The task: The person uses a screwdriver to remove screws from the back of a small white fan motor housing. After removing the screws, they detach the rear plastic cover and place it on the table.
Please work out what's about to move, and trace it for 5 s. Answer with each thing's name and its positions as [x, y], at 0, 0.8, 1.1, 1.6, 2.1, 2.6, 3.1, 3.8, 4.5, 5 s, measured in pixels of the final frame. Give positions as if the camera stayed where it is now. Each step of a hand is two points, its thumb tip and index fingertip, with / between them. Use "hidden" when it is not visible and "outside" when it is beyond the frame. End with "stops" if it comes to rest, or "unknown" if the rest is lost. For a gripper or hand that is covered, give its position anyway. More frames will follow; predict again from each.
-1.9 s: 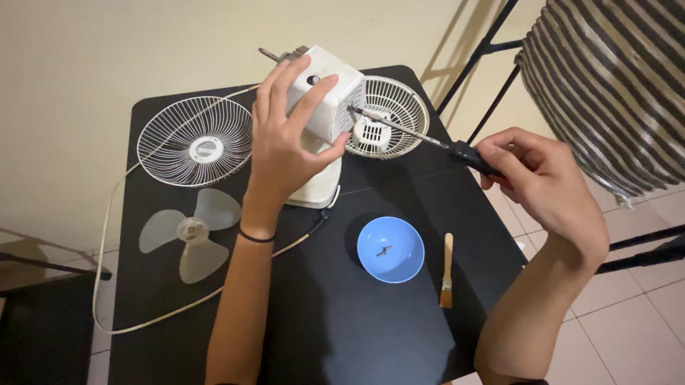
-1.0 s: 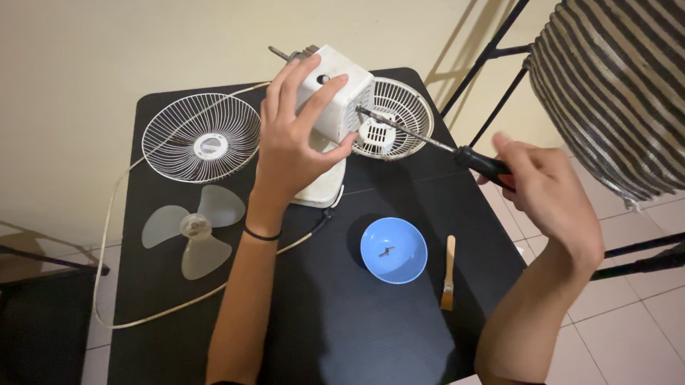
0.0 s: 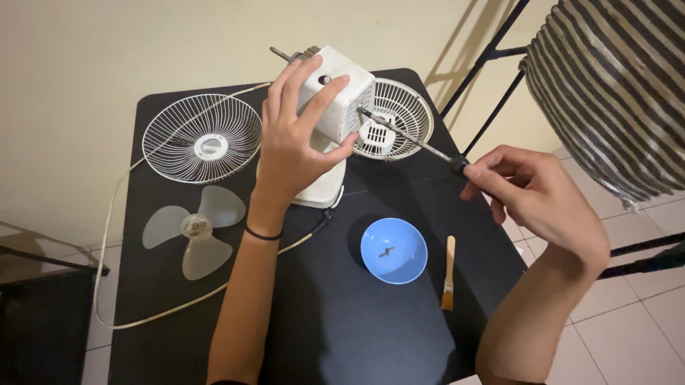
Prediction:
left hand: [351, 135]/[343, 81] [349, 137]/[344, 82] [352, 136]/[345, 81] [350, 137]/[345, 81] [351, 135]/[345, 81] [352, 137]/[344, 82] [352, 139]/[344, 82] [341, 141]/[344, 82] [340, 138]/[344, 81] [336, 144]/[341, 81]
right hand: [472, 171]/[471, 183] [472, 163]/[472, 178] [464, 166]/[467, 173] [473, 166]/[474, 186] [482, 153]/[475, 158] [476, 158]/[476, 157] [484, 163]/[477, 179] [528, 124]/[480, 173] [479, 161]/[487, 192] [470, 169]/[470, 175]

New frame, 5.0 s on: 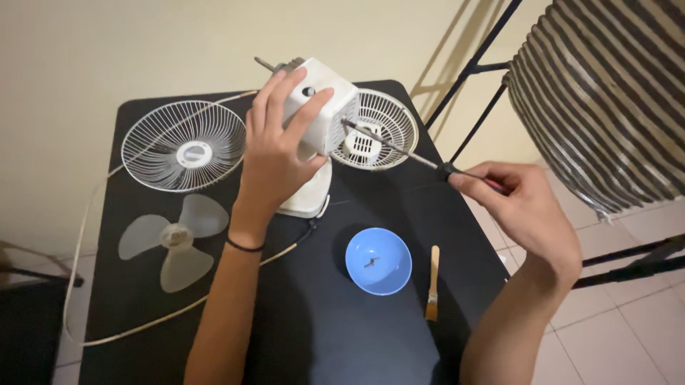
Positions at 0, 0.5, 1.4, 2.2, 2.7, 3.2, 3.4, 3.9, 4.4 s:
right hand: [457, 180]/[457, 186] [472, 187]/[471, 193] [475, 171]/[469, 182] [480, 172]/[478, 174] [469, 195]/[482, 170] [492, 157]/[480, 192] [479, 165]/[472, 183] [463, 186]/[475, 169] [476, 166]/[467, 174]

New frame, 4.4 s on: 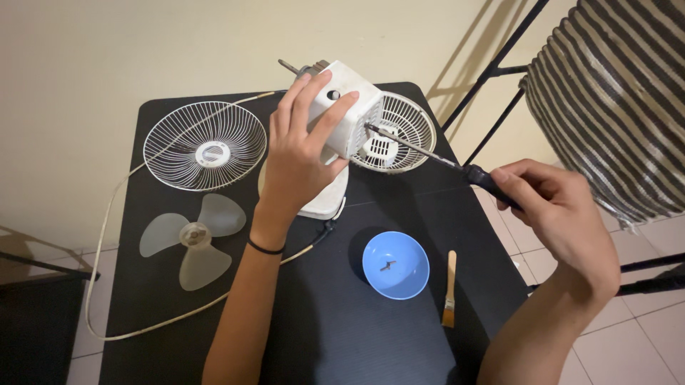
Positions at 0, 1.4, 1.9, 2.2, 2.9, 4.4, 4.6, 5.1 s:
right hand: [499, 173]/[489, 181] [504, 173]/[498, 170] [549, 141]/[505, 168] [515, 166]/[498, 208] [488, 199]/[507, 218] [492, 188]/[489, 192] [492, 190]/[487, 207] [484, 189]/[484, 196]

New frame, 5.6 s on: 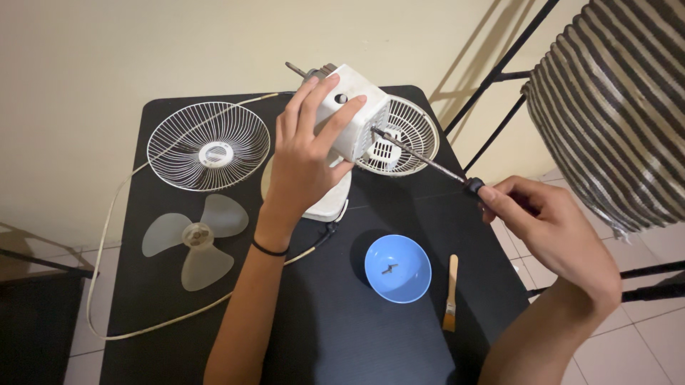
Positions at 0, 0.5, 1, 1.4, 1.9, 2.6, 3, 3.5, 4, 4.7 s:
right hand: [484, 195]/[487, 218] [497, 186]/[489, 192] [482, 205]/[482, 191] [469, 216]/[471, 197] [481, 202]/[479, 197] [481, 205]/[483, 195] [473, 215]/[478, 194] [486, 203]/[482, 203] [495, 205]/[497, 186] [490, 194]/[489, 222]

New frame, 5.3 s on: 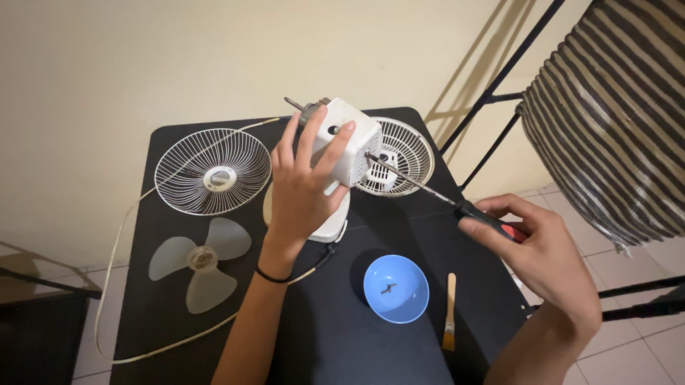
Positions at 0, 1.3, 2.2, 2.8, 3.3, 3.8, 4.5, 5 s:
left hand: [348, 180]/[353, 127] [349, 181]/[356, 123] [450, 226]/[469, 193] [454, 222]/[470, 203] [453, 220]/[467, 202] [453, 224]/[469, 207] [453, 227]/[472, 213] [451, 229]/[473, 215]
right hand: [473, 230]/[480, 219] [488, 208]/[478, 211] [474, 220]/[483, 207] [515, 220]/[499, 230] [503, 229]/[501, 225] [489, 246]/[497, 225] [495, 245]/[494, 228] [509, 244]/[497, 230]

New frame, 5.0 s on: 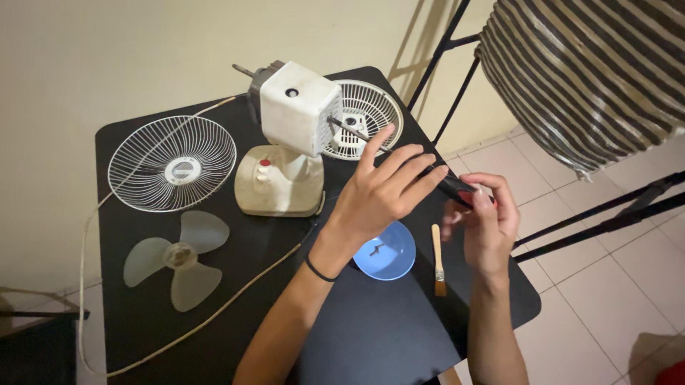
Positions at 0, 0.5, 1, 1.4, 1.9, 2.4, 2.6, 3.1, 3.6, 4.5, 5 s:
screwdriver with black and red handle: [415, 163] [412, 168] [416, 169] [412, 167] [411, 171] [405, 172] stops
left hand: [421, 183]/[441, 166] [422, 187]/[437, 173] [420, 186]/[437, 170] [421, 186]/[435, 172] [424, 192]/[435, 180] [419, 191]/[432, 180] [414, 193]/[436, 177] [417, 190]/[429, 183] [420, 193]/[432, 183] [423, 196]/[439, 183] [424, 194]/[438, 183]
right hand: [478, 191]/[466, 179] [480, 197]/[464, 183] [464, 199]/[463, 182] [470, 193]/[456, 183] [471, 192]/[450, 185] [469, 195]/[447, 186] [458, 202]/[453, 185] [463, 195]/[437, 195] [473, 203]/[449, 187] [465, 205]/[458, 187] [466, 203]/[454, 189]

